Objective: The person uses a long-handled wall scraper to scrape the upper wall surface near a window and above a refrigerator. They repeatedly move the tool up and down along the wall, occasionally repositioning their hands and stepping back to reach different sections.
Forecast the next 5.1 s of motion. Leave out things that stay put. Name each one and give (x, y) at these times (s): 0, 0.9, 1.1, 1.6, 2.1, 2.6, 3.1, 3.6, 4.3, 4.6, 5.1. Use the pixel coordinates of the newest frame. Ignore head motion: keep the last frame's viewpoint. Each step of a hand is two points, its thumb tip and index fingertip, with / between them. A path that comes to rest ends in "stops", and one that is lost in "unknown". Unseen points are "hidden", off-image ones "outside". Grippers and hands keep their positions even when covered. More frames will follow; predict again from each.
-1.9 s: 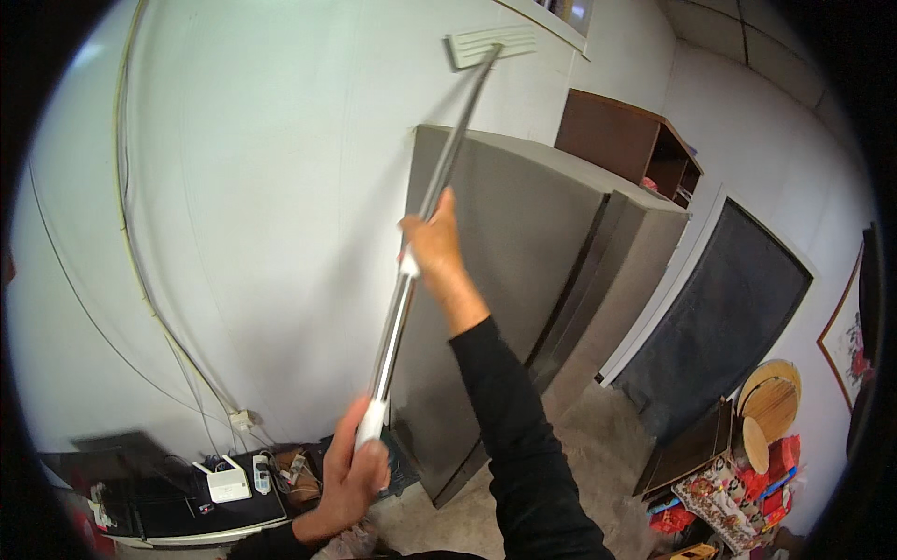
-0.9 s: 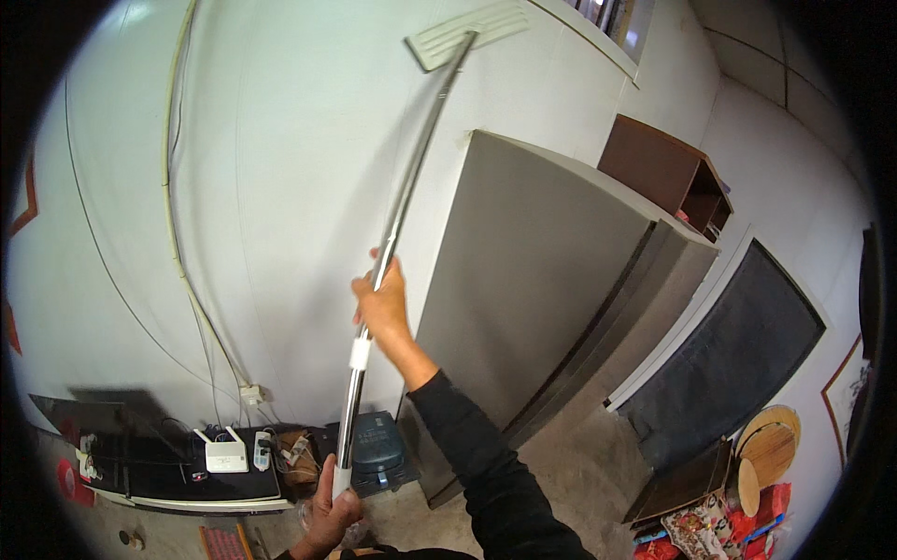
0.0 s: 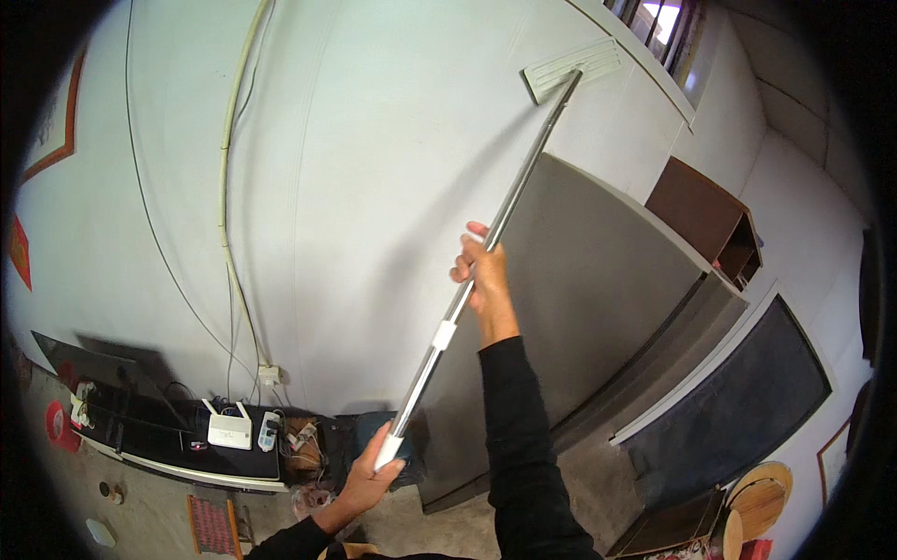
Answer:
long-handled flat mop with metal pole and white head: (505, 213) (412, 234) (421, 248) (447, 327) (440, 215) (458, 198) (536, 184) (474, 202) (429, 273) (402, 324) (326, 276)
left hand: (400, 464)/(386, 426) (388, 493)/(385, 466) (388, 496)/(386, 472) (358, 527)/(359, 512) (375, 464)/(375, 444) (411, 422)/(414, 407) (447, 376)/(445, 364) (406, 417)/(406, 406) (331, 467)/(323, 454) (314, 533)/(306, 524) (284, 504)/(274, 499)
right hand: (468, 239)/(472, 228) (386, 290)/(391, 275) (390, 306)/(396, 293) (402, 377)/(410, 368) (395, 261)/(409, 251) (422, 237)/(434, 228) (500, 202)/(510, 200) (437, 237)/(447, 230) (382, 303)/(391, 302) (364, 338)/(374, 342) (327, 212)/(337, 220)

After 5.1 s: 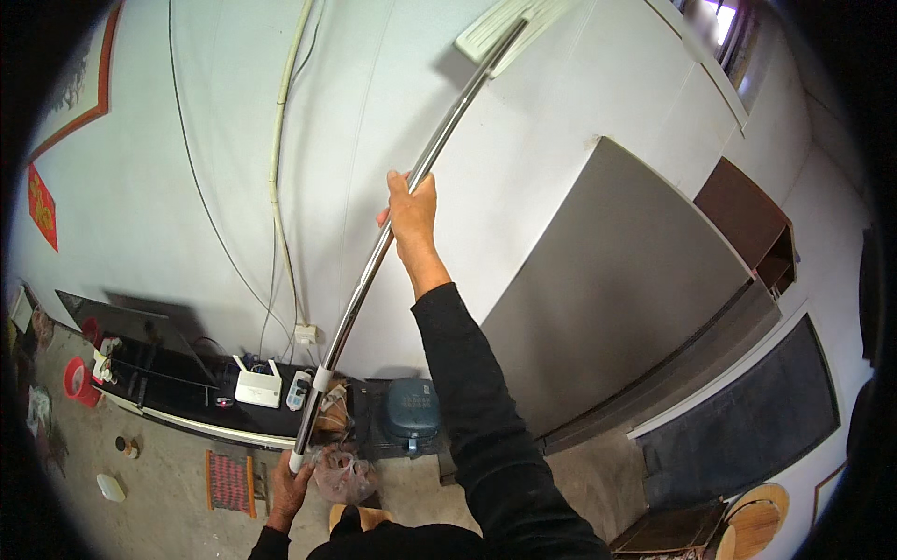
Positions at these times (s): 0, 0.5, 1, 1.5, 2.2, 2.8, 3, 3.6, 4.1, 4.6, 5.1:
long-handled flat mop with metal pole and white head: (385, 238) (379, 311) (377, 403) (408, 354) (420, 380) (381, 403) (387, 384) (416, 349) (397, 408) (390, 380) (373, 393)
left hand: (313, 467)/(303, 461) (308, 514)/(301, 514) outside (313, 521)/(305, 521) (332, 530)/(319, 530) outside (286, 557)/(279, 553) (326, 541)/(318, 538) outside (301, 557)/(292, 558) outside
right hand: (394, 173)/(403, 182) (361, 311)/(369, 316) (348, 418)/(358, 421) (388, 352)/(397, 354) (417, 356)/(420, 362) (371, 389)/(375, 401) (376, 371)/(379, 386) (407, 333)/(410, 342) (384, 394)/(392, 402) (377, 364)/(384, 373) (355, 385)/(362, 392)

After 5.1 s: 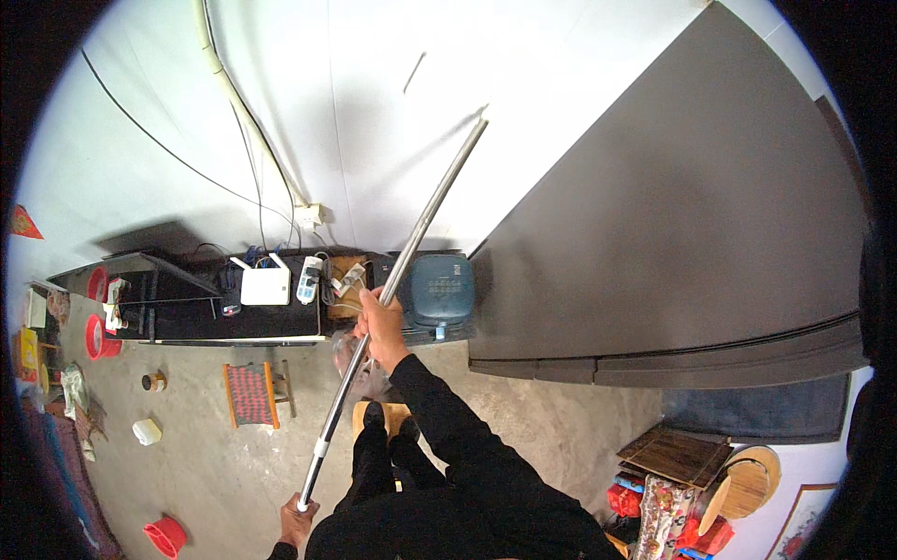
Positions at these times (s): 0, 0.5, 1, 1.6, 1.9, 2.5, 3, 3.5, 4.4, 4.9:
long-handled flat mop with metal pole and white head: (388, 293) (393, 324) (355, 259) (355, 331) (357, 339) (368, 356) (376, 349) (382, 341) (354, 359) (341, 366)
left hand: (318, 505)/(311, 506) (327, 519)/(321, 520) (330, 485)/(325, 483) (323, 531)/(319, 529) (327, 533)/(323, 534) (353, 531)/(341, 532) (376, 502)/(361, 499) (390, 450)/(379, 452) (352, 538)/(337, 525) (328, 530)/(315, 520)
right hand: (362, 291)/(372, 299) (359, 327)/(369, 334) (311, 260)/(322, 268) (329, 331)/(338, 338) (338, 333)/(346, 338) (343, 392)/(349, 392) (361, 371)/(368, 370) (371, 357)/(380, 357) (332, 424)/(342, 418) (317, 416)/(326, 412)

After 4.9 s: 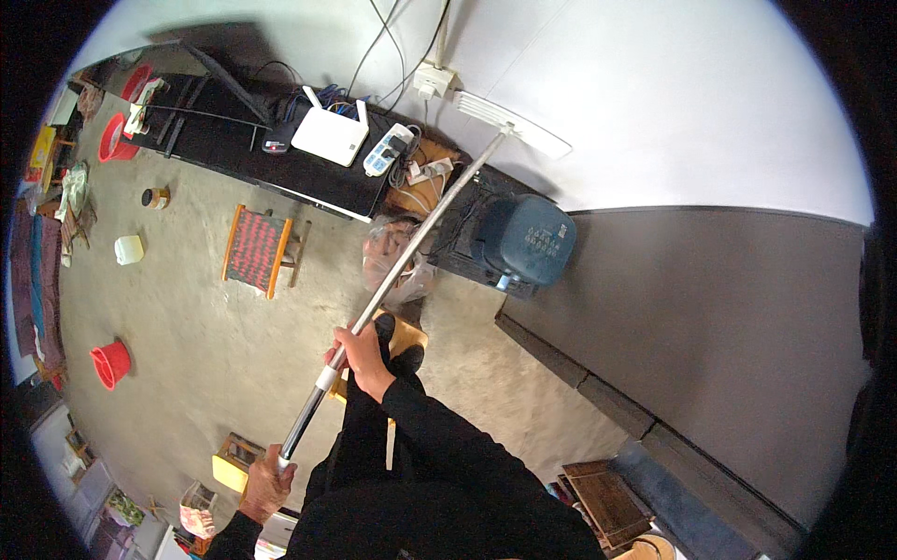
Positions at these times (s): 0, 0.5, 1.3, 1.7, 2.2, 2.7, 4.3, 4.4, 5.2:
long-handled flat mop with metal pole and white head: (391, 279) (377, 272) (398, 265) (438, 279) (477, 286) (512, 324) (599, 292) (601, 294) (751, 181)
left hand: (291, 467)/(281, 451) (300, 448)/(288, 431) (319, 429)/(309, 399) (302, 480)/(297, 457) (358, 465)/(350, 428) (342, 477)/(338, 447) (379, 451)/(372, 424) stops
right hand: (335, 331)/(348, 328) (337, 307)/(348, 303) (365, 281)/(372, 285) (375, 324)/(387, 322) (429, 311)/(437, 311) (456, 351)/(467, 348) (438, 441)/(451, 425) (437, 445)/(451, 428) (487, 548)/(504, 518)

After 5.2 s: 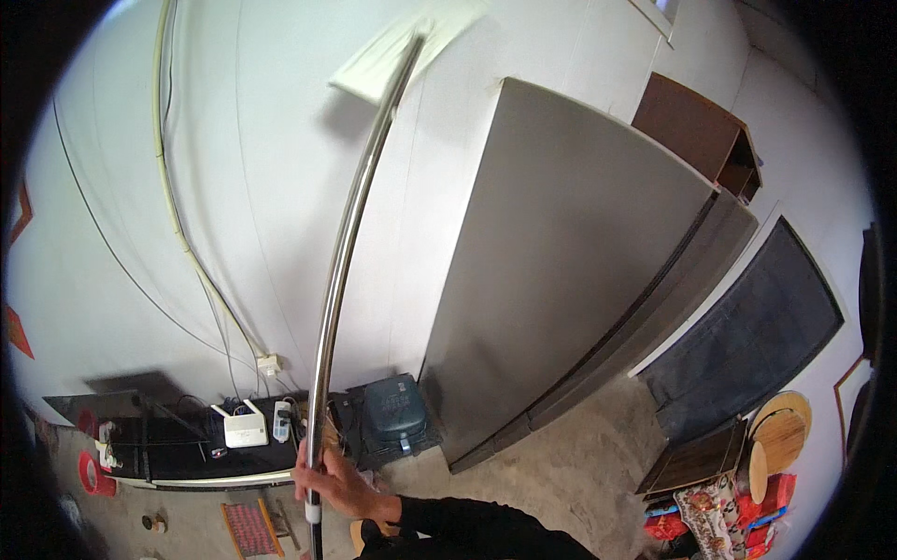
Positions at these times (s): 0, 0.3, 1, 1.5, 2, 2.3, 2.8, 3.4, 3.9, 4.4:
long-handled flat mop with metal pole and white head: (332, 308) (375, 262) (399, 216) (412, 193) (492, 105) (497, 85) (527, 61) (484, 71) (359, 64) (429, 37)
left hand: (340, 542)/(329, 534) (345, 527)/(330, 506) (337, 456)/(334, 432) (323, 410)/(320, 394) (345, 238)/(351, 203) (340, 202)/(348, 163) (354, 134)/(366, 96) (281, 160)/(299, 116) (184, 268)/(176, 227) (234, 218)/(229, 174)
right hand: (296, 473)/(304, 468) (325, 398)/(332, 388) (411, 319)/(425, 282) (660, 258)/(673, 237) (646, 261)/(659, 244) stops

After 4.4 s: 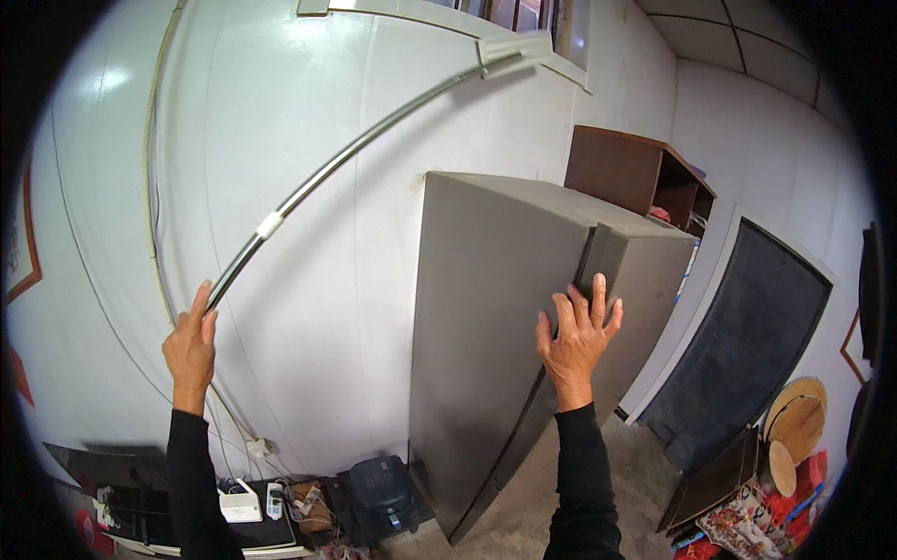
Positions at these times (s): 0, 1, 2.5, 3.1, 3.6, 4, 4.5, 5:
long-handled flat mop with metal pole and white head: (336, 161) (377, 142) (317, 151) (430, 138) (361, 176) (382, 151) (444, 129) (446, 130)
left hand: (211, 314)/(205, 281) (294, 264)/(283, 258) (184, 267)/(170, 253) (309, 204)/(288, 199) (230, 272)/(212, 261) (254, 234)/(235, 231) (324, 185)/(300, 179) (322, 182)/(297, 175)

